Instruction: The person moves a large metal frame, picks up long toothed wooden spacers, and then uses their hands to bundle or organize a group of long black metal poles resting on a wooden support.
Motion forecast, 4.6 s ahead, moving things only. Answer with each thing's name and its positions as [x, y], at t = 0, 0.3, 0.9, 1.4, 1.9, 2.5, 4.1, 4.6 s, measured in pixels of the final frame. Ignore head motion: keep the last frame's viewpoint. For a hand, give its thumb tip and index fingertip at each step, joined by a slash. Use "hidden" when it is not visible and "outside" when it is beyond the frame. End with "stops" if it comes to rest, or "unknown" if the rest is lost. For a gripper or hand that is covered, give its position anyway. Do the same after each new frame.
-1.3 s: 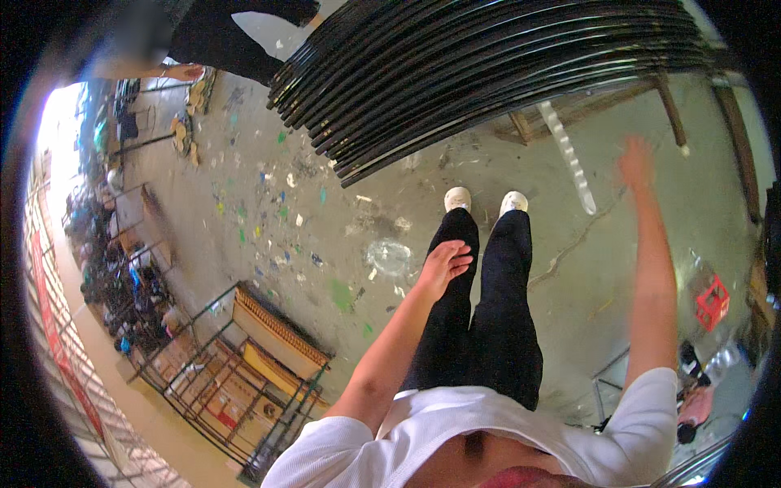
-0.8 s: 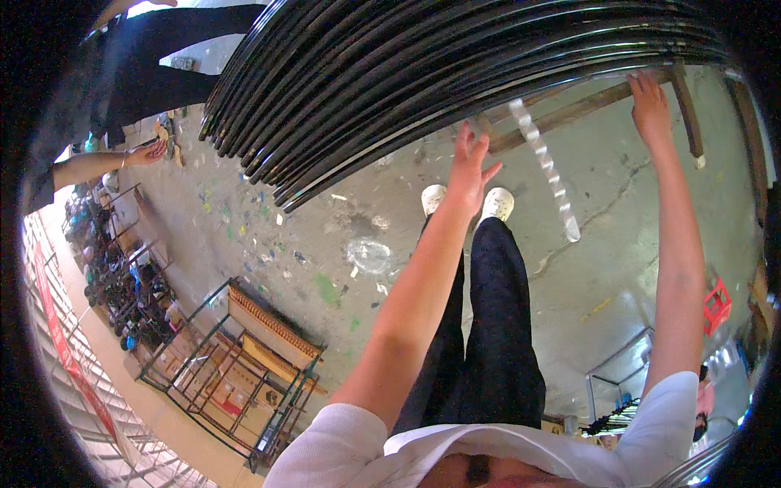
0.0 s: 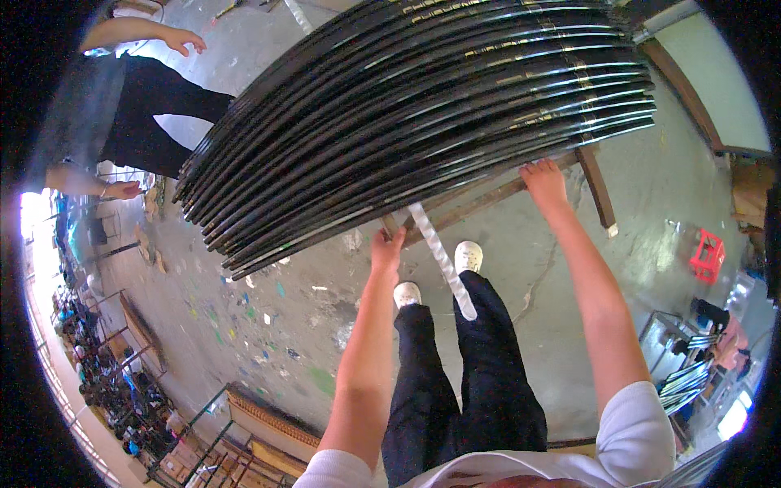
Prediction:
wooden rack of long black poles: [445, 116] [418, 149] [383, 245] [345, 309] [316, 356] [333, 358] [291, 373] [291, 373]
left hand: [403, 229]/[394, 230] [398, 265]/[389, 261] [346, 334]/[344, 329] [299, 364]/[297, 360] [250, 380]/[246, 375] [346, 396]/[355, 384] [249, 418]/[248, 418] [288, 443]/[289, 441]
right hand: [530, 177]/[524, 170] [525, 220]/[521, 211] [462, 321]/[460, 313] [390, 380]/[388, 374] [344, 402]/[343, 399] [443, 415]/[448, 405] [397, 479]/[397, 476] [401, 487]/[401, 484]

